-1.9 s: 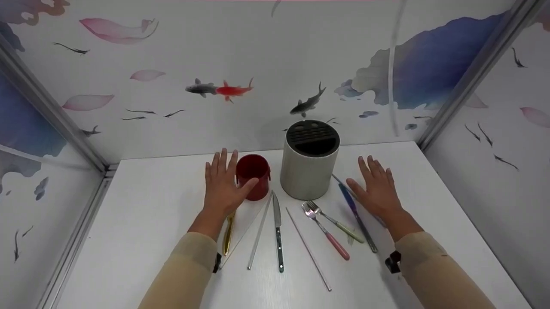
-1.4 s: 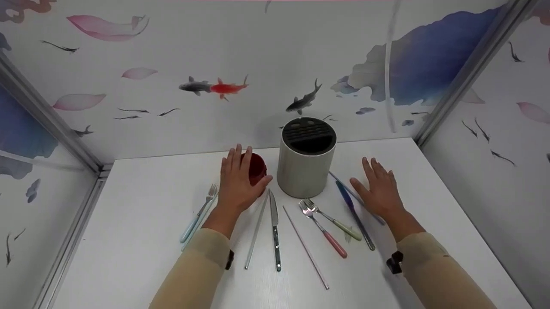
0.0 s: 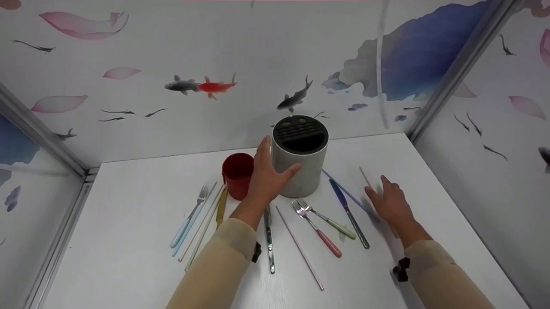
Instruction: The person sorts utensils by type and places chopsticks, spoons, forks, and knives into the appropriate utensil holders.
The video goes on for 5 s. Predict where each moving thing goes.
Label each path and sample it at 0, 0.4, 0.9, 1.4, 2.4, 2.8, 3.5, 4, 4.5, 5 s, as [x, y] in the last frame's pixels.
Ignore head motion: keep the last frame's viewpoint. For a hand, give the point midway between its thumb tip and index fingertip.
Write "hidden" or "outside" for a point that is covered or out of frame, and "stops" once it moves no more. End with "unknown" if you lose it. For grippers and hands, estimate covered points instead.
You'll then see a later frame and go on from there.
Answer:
pink chopstick: [370, 185] [370, 185] [370, 185] [375, 196] [377, 183] [373, 177] [354, 167] [353, 135] [358, 117] [363, 118]
right hand: [376, 183] [379, 190] [380, 197] [379, 202] [379, 182] [374, 175] [357, 162] [353, 140] [354, 123] [357, 123]

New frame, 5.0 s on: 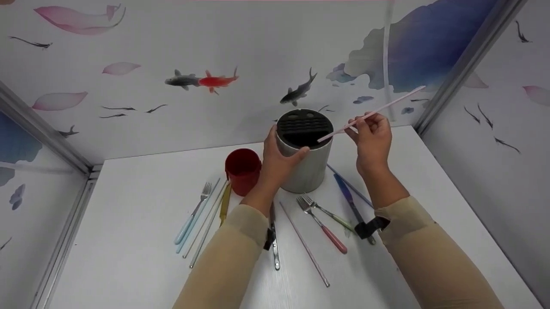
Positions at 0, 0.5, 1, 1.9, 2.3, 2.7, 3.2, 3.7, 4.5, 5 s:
pink chopstick: [371, 113] [356, 118] [346, 121] [336, 120] [333, 123] [332, 125] [325, 134] stops
right hand: [363, 117] [349, 121] [344, 121] [337, 124] [334, 127] [335, 128] [335, 127] [335, 127] [343, 129] [350, 144]

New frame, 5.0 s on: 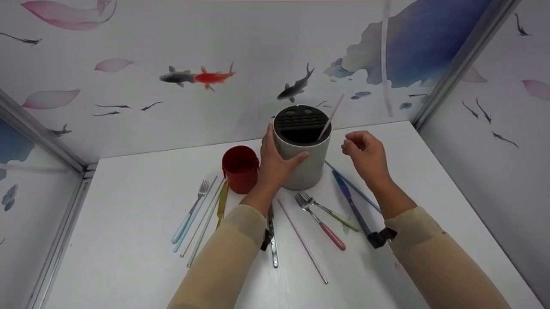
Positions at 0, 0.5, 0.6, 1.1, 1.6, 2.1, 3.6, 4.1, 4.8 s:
blue chopstick: [353, 187] [353, 187] [353, 187] [353, 187] [353, 187] [354, 187] [360, 167] [359, 167] [363, 136]
right hand: [348, 141] [357, 159] [359, 163] [360, 183] [361, 191] [361, 191] [359, 175] [358, 167] [359, 140]

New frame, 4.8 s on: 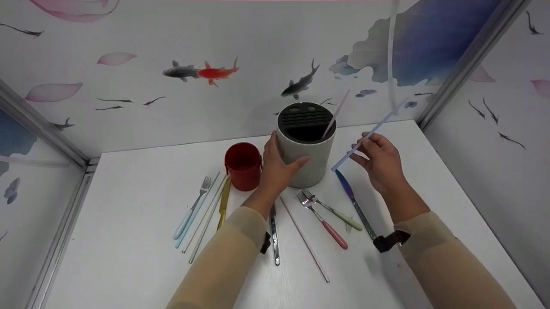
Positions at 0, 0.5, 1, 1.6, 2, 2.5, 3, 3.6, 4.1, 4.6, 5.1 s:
blue chopstick: [369, 135] [379, 116] [379, 106] [363, 110] [352, 115] [348, 117] [346, 117] [326, 130] stops
left hand: [296, 145] [295, 147] [294, 153] [293, 155] [293, 159] [291, 168] stops
right hand: [364, 139] [373, 120] [369, 111] [353, 116] [347, 120] [343, 122] [343, 122] [341, 121] [342, 122] [342, 124] [353, 142]

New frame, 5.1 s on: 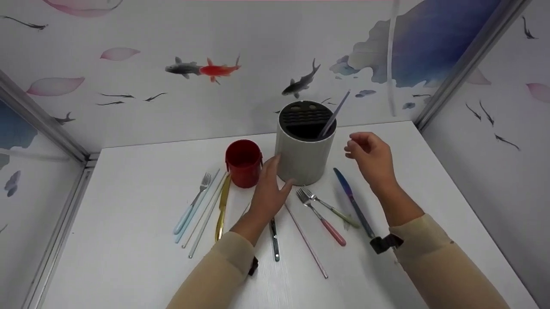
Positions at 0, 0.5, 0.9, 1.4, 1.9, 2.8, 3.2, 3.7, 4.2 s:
left hand: [291, 168] [264, 164] [251, 161] [241, 160] [247, 161] stops
right hand: [352, 141] [361, 164] [359, 189] [356, 206] [357, 210] [359, 209] [360, 209] [364, 204] [365, 201]

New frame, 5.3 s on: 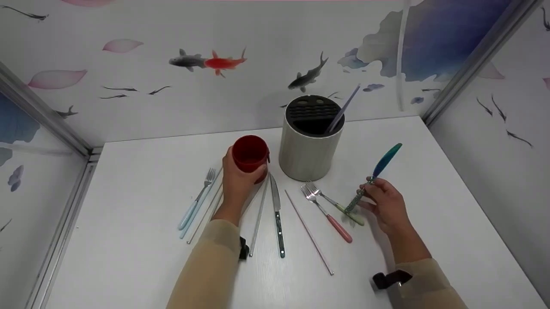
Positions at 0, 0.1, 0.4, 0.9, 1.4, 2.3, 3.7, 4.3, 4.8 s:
iridescent blue knife: [372, 179] [370, 178] [360, 172] [341, 166] [323, 158] [285, 133] [268, 145] stops
right hand: [368, 182] [366, 181] [355, 176] [335, 172] [315, 166] [281, 143] [269, 149] [270, 151] [272, 158]

